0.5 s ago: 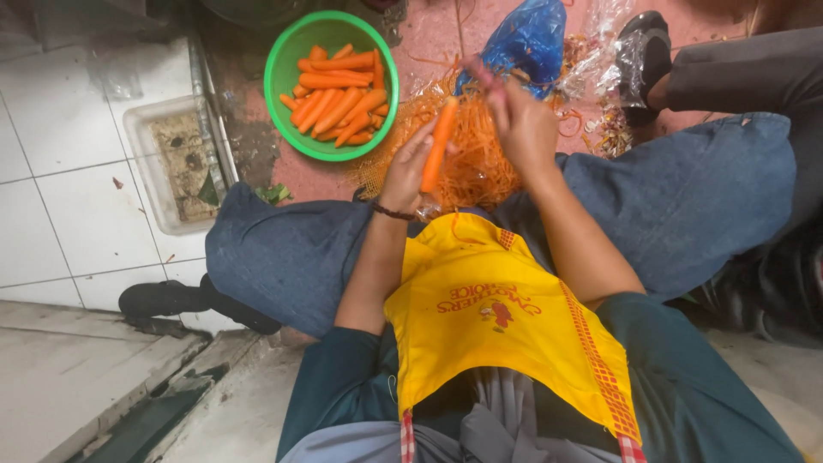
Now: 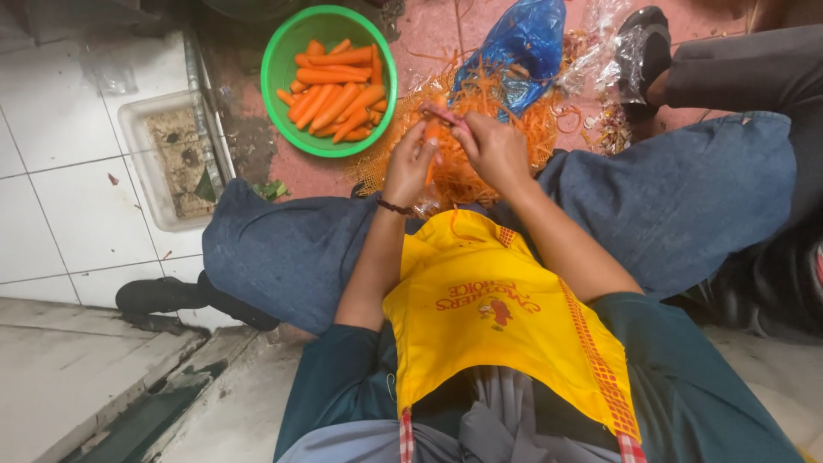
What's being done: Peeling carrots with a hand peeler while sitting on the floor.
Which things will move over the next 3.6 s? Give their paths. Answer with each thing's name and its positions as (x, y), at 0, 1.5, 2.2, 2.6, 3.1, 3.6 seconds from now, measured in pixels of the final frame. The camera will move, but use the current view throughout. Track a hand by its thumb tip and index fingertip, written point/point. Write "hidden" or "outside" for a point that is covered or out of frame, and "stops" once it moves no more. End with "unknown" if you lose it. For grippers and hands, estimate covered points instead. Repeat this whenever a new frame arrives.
peeled carrot: (432, 152) (434, 145) (356, 128) hidden hidden hidden
pink hand peeler: (446, 117) (467, 99) (453, 141) (445, 137) (358, 134) (345, 120)
left hand: (437, 141)/(435, 115) (428, 137)/(440, 123) (348, 134)/(347, 136) (367, 133)/(366, 128) (339, 140)/(351, 124) (326, 154)/(324, 149)
right hand: (454, 130)/(466, 126) (468, 108)/(467, 94) (451, 155)/(443, 145) (455, 150)/(457, 146) (375, 137)/(366, 127) (509, 65)/(536, 27)

